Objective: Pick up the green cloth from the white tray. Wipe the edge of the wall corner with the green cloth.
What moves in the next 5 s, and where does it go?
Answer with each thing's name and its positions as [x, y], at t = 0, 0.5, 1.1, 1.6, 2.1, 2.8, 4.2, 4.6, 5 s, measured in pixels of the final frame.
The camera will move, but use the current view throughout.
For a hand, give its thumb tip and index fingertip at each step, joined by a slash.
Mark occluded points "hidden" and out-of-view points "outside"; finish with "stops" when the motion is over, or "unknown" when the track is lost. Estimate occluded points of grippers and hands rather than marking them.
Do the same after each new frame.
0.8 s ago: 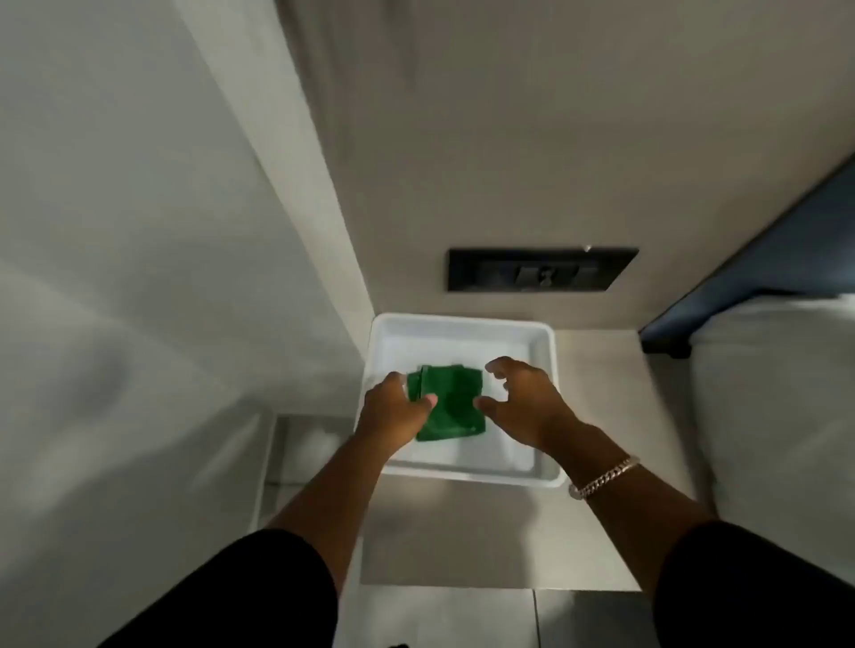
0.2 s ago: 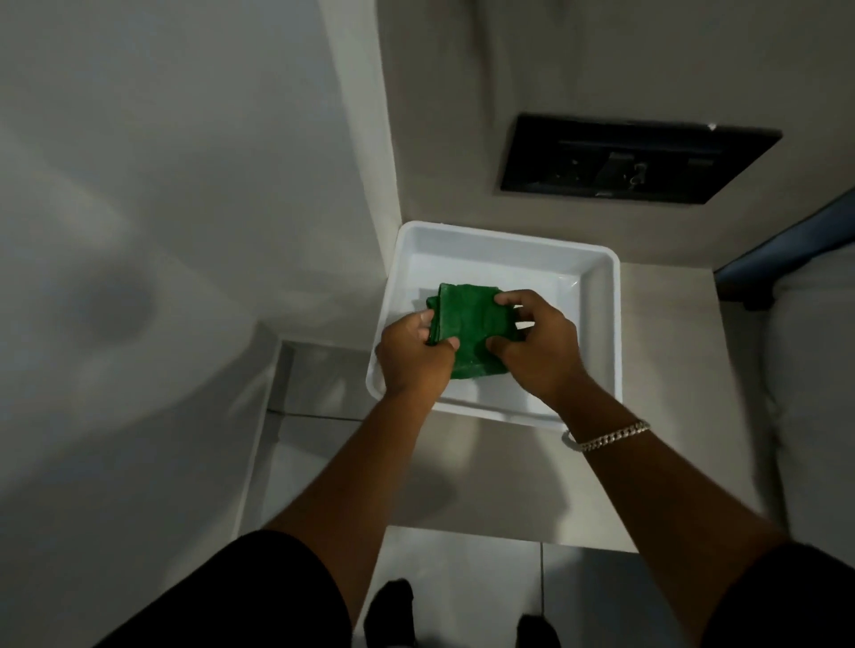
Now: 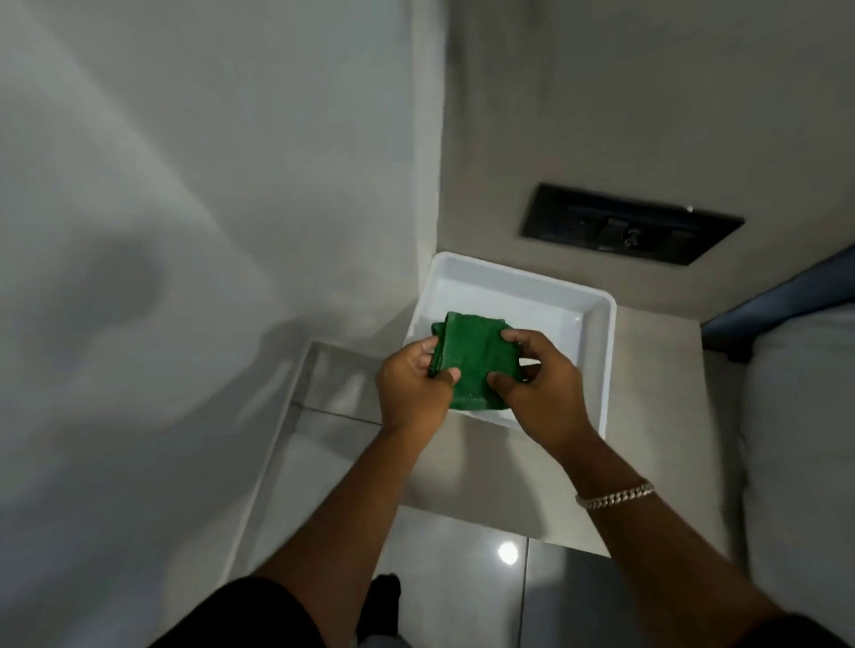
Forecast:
green cloth: [477, 361] [317, 632] outside outside outside outside outside outside outside
left hand: [451, 373]/[437, 341] outside/[275, 620] outside outside outside outside outside outside outside
right hand: [494, 379]/[502, 339] [343, 646]/[331, 595] outside outside/[234, 637] outside/[229, 643] outside outside outside outside

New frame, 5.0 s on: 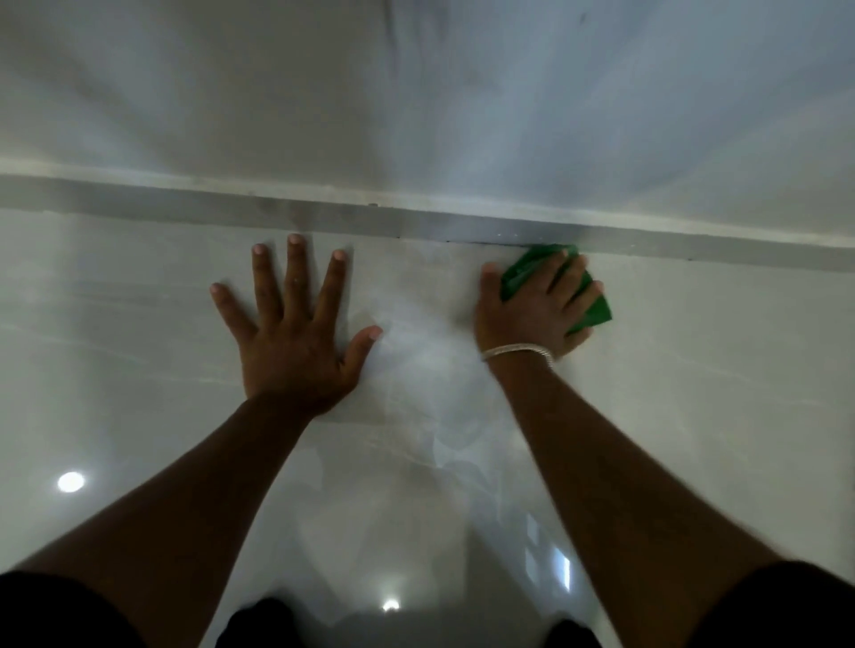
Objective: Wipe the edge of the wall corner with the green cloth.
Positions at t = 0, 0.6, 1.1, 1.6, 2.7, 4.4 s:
green cloth: [554, 287] [610, 273] [558, 269] [390, 251] [658, 267] [465, 233]
right hand: [493, 267]/[567, 252] [580, 282]/[626, 262] [558, 301]/[573, 261] [366, 271]/[401, 240] [658, 278]/[669, 272] [558, 189]/[518, 203]

